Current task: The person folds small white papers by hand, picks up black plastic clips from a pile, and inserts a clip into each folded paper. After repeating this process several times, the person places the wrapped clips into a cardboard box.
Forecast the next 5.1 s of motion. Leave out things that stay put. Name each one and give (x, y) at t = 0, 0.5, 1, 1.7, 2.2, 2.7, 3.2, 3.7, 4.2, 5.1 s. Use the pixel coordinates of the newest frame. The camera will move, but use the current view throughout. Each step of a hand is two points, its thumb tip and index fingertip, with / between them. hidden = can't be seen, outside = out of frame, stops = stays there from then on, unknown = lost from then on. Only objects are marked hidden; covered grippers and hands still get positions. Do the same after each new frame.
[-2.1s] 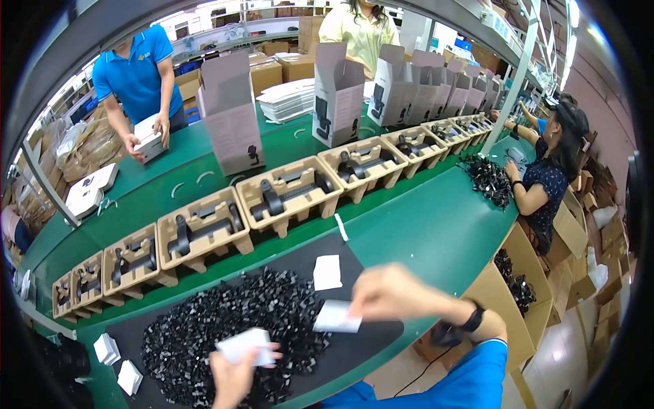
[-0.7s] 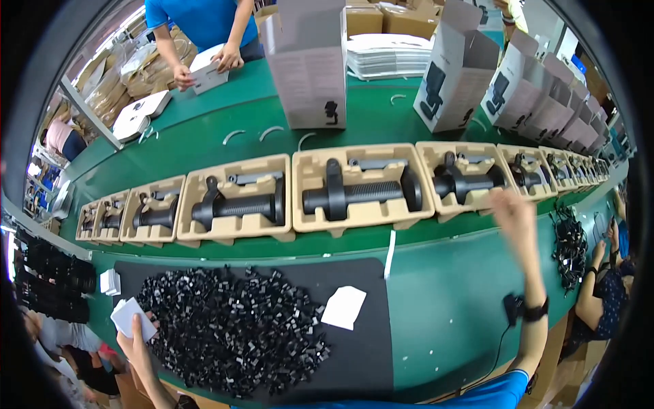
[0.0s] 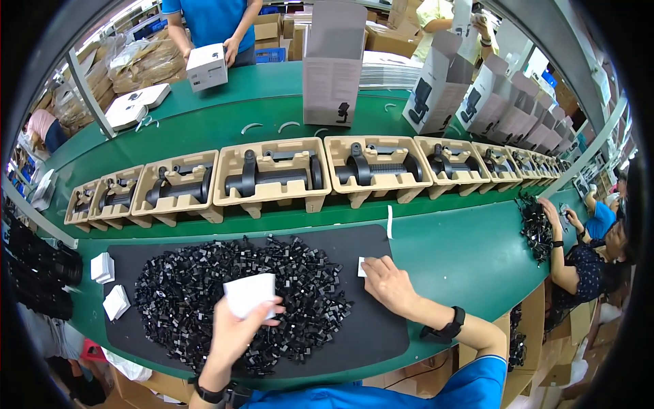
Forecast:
stack of white papers: (250, 297) (305, 288) (262, 279) (161, 298) (138, 285) (139, 267) (108, 274) (111, 258) (123, 243) (133, 315)
small white paper packet: (366, 267) (333, 310) (445, 179) (471, 166) hidden hidden hidden hidden hidden hidden
cardboard box of white packets: hidden hidden hidden hidden hidden hidden hidden (379, 354) (378, 372) (359, 350)
left hand: (266, 303)/(265, 287) (331, 306)/(328, 282) (284, 294)/(266, 257) (174, 301)/(158, 279) (153, 295)/(147, 276) (146, 299)/(145, 272) (117, 280)/(117, 263) (119, 262)/(118, 234) (134, 253)/(139, 240) (152, 327)/(151, 326)
right hand: (370, 280)/(365, 261) (341, 322)/(337, 303) (452, 194)/(455, 194) (478, 166)/(481, 164) (479, 216)/(485, 201) (351, 360)/(359, 355) (354, 336)/(357, 327) (377, 375)/(379, 376) (320, 398)/(331, 397) (361, 381)/(369, 376)

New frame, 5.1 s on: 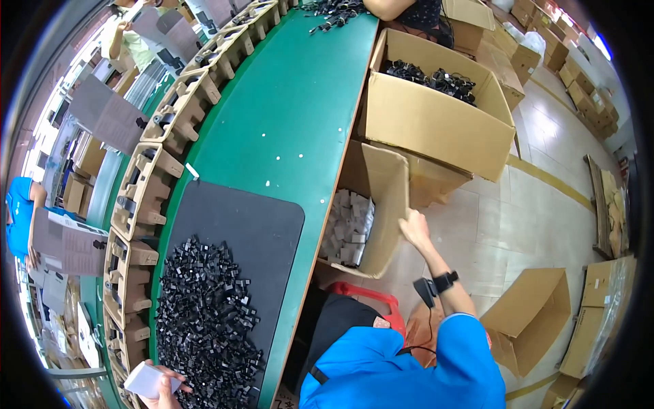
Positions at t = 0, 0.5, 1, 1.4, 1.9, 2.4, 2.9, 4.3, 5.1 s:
stack of white papers: (150, 381) (161, 349) hidden hidden hidden hidden outside outside (159, 367)
cardboard box of white packets: (365, 210) (406, 262) stops
loose bunch of white paper packets: hidden hidden hidden hidden hidden hidden (382, 226) (181, 296) (181, 296)
small white paper packet: hidden hidden hidden hidden hidden hidden hidden (204, 208) (162, 348)
left hand: (176, 378)/(173, 378) (176, 346)/(181, 351) (141, 394)/(127, 389) (120, 379)/(102, 374) (117, 367)/(104, 363) (126, 383)/(119, 380) outside outside/(153, 403) (164, 372)/(166, 357)
right hand: (400, 220)/(401, 211) (375, 215)/(369, 203) (336, 248)/(338, 233) (339, 256)/(342, 243) (348, 252)/(350, 248) (348, 255)/(344, 252) (400, 210)/(397, 212) (207, 219)/(216, 209) (162, 352)/(169, 341)

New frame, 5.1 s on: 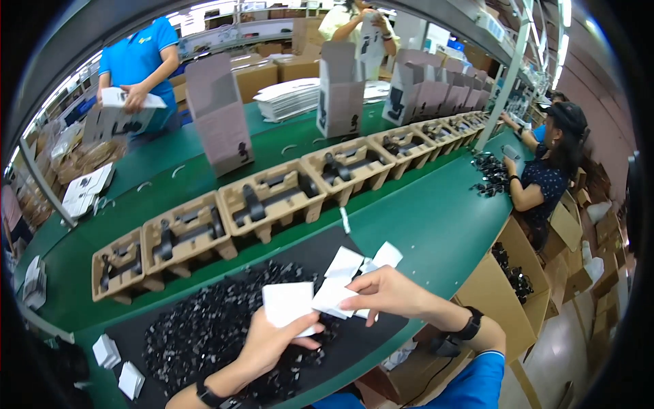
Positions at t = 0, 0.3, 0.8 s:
stack of white papers: (289, 307) (175, 315) hidden
small white paper packet: (334, 297) (441, 150) (423, 143)
left hand: (306, 316)/(306, 303) (185, 308)/(183, 305) (110, 353)/(107, 353)
right hand: (350, 301)/(343, 296) (448, 149)/(448, 149) (428, 144)/(431, 144)

